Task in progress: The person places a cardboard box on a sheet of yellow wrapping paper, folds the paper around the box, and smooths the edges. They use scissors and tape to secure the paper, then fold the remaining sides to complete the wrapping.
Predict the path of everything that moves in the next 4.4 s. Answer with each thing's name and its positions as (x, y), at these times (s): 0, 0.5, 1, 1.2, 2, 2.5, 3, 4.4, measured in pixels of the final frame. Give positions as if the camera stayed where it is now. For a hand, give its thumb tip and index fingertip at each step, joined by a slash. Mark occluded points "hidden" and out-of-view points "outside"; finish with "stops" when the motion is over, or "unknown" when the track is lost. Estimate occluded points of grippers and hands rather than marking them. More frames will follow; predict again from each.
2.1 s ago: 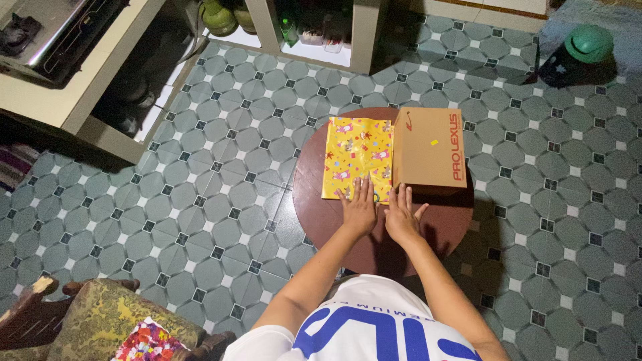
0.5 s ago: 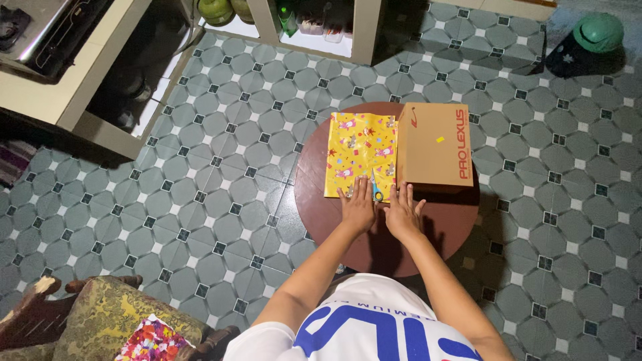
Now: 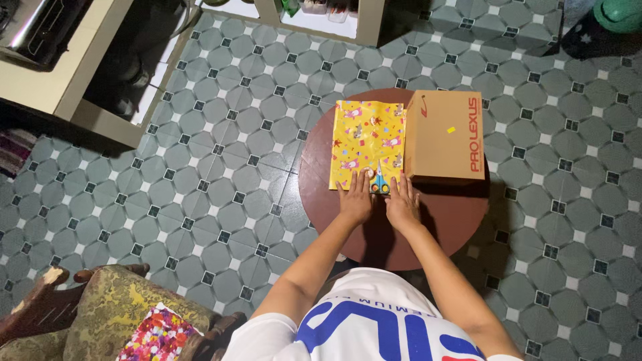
blue-handled scissors: (379, 180) (379, 180) (379, 180) (379, 180) (379, 183) (381, 186) (388, 192) (455, 204)
left hand: (374, 196)/(365, 173) (369, 197)/(363, 177) (370, 201)/(366, 185) (371, 205)/(368, 188) (372, 210)/(371, 196) (375, 207)/(374, 196) (380, 209)/(381, 200) (441, 219)/(443, 209)
right hand: (387, 201)/(393, 179) (381, 204)/(386, 184) (381, 205)/(386, 187) (382, 206)/(388, 189) (374, 205)/(384, 190) (381, 201)/(385, 195) (389, 209)/(390, 204) (451, 216)/(454, 211)

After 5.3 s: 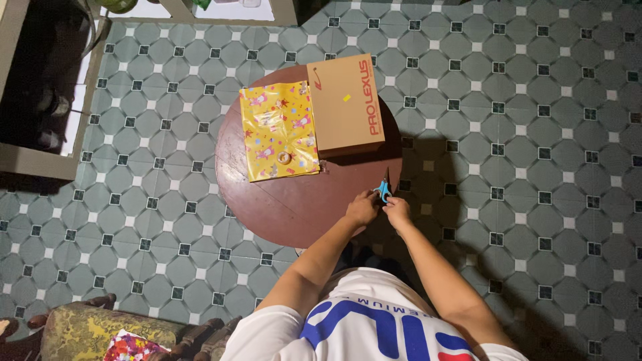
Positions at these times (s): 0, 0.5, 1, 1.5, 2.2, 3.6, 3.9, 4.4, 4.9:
blue-handled scissors: (384, 188) (381, 187) (371, 175) (366, 168) stops
small roll of tape: (285, 157) (285, 157) (285, 157) (285, 157) (285, 157) (295, 150) (294, 151) (300, 154) (315, 152)
left hand: (376, 206)/(377, 191) (376, 206)/(375, 194) (360, 193)/(359, 182) (332, 178)/(329, 166) (302, 167)/(296, 153) (303, 164)/(299, 154) (301, 170)/(295, 153) (305, 167)/(301, 148) (317, 159)/(312, 145)
right hand: (381, 204)/(385, 192) (377, 205)/(382, 191) (363, 191)/(368, 178) (334, 176)/(341, 161) (308, 167)/(313, 153) (300, 167)/(308, 147) (302, 171)/(307, 148) (308, 172)/(317, 151) (322, 169)/(330, 147)

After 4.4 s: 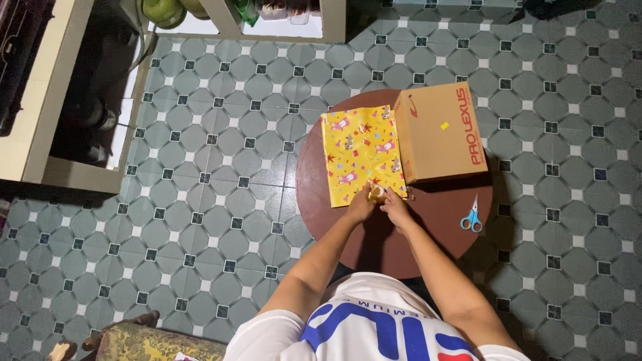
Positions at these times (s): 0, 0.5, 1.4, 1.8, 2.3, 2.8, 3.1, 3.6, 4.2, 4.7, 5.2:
small roll of tape: (377, 191) (398, 191) (445, 220) (455, 230) (462, 233) (469, 233) (473, 234) (499, 271) stops
left hand: (376, 200)/(370, 179) (391, 193)/(382, 177) (422, 214)/(415, 194) (426, 224)/(420, 202) (427, 227)/(419, 205) (429, 224)/(427, 206) (433, 207)/(426, 196) (432, 179)/(424, 171) (416, 169)/(395, 150) (414, 172)/(385, 155) (416, 173)/(389, 155)
right hand: (379, 206)/(387, 183) (396, 204)/(402, 180) (430, 222)/(437, 199) (435, 228)/(441, 207) (436, 230)/(440, 208) (435, 225)/(439, 203) (436, 210)/(439, 191) (435, 184)/(433, 166) (438, 167)/(445, 148) (442, 175)/(453, 149) (447, 175)/(455, 152)

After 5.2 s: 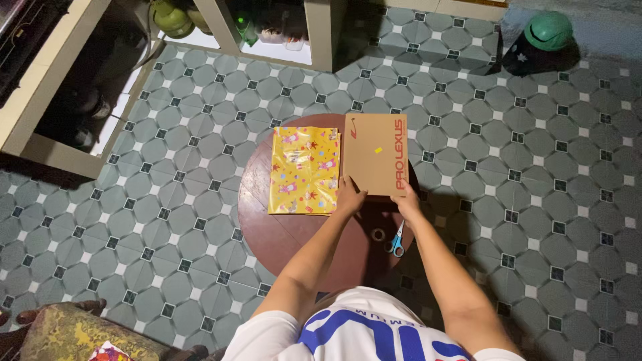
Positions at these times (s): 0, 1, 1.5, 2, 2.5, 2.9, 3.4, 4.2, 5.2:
brown Pro Lexus cardboard box: (375, 154) (394, 150) (392, 150) (392, 153) (396, 168) stops
yellow patterned wrapping paper with white back: (305, 170) (305, 170) (305, 170) (305, 170) (305, 170) (318, 182) (313, 187) (302, 182) (295, 169)
left hand: (366, 192)/(344, 174) (380, 193)/(361, 174) (372, 189)/(353, 172) (353, 202)/(341, 187) (346, 222)/(338, 206) (344, 229)/(338, 216) (343, 236)/(336, 215) (340, 216)/(338, 204) (319, 184)/(321, 177)
right hand: (391, 195)/(399, 177) (404, 194)/(418, 176) (388, 188)/(400, 171) (365, 195)/(371, 177) (356, 216)/(362, 202) (355, 223)/(363, 209) (355, 220)/(361, 212) (350, 201)/(349, 197) (337, 173)/(340, 167)

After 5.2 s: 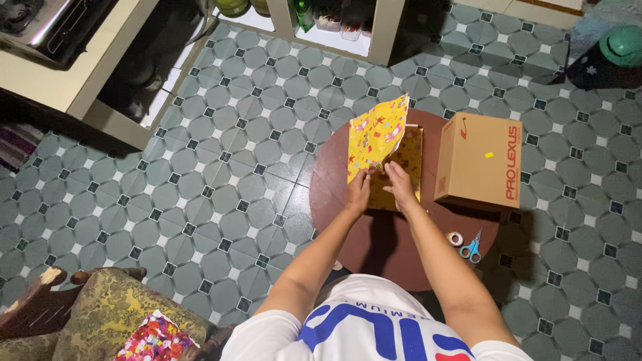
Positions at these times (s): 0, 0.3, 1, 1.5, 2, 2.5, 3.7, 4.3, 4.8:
yellow patterned wrapping paper with white back: (382, 150) (383, 154) (381, 158) (389, 163) (387, 165) (372, 133) (360, 154) (354, 165) (383, 151)
left hand: (369, 175)/(371, 169) (372, 175)/(377, 175) (368, 165)/(368, 163) (369, 172)/(369, 172) (374, 167)/(369, 161) (349, 146)/(344, 140) (327, 179)/(292, 166) (368, 160)/(364, 148) (407, 163)/(403, 147)
right hand: (388, 167)/(390, 161) (381, 167)/(382, 156) (374, 164)/(373, 161) (377, 165)/(381, 159) (383, 171)/(383, 170) (415, 150)/(416, 147) (432, 199)/(429, 202) (415, 212)/(415, 210) (405, 222)/(424, 204)

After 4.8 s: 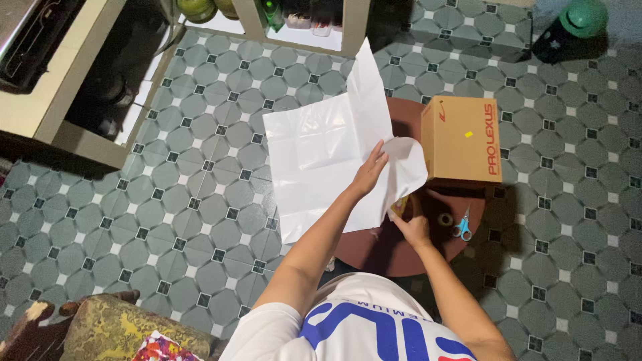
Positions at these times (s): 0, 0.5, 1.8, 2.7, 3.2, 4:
brown Pro Lexus cardboard box: (463, 138) (463, 138) (433, 155) (433, 163) (462, 166) (415, 155)
yellow patterned wrapping paper with white back: (346, 155) (343, 159) (328, 174) (328, 179) (327, 181) (333, 180)
left hand: (386, 158)/(380, 141) (394, 165)/(389, 152) (390, 191)/(380, 182) (392, 198)/(381, 191) (393, 203)/(386, 202) (388, 197)/(367, 182)
right hand: (392, 215)/(408, 195) (442, 189)/(439, 183) (445, 192)/(447, 197) (453, 198)/(449, 204) (495, 200)/(486, 208) (458, 189)/(440, 186)

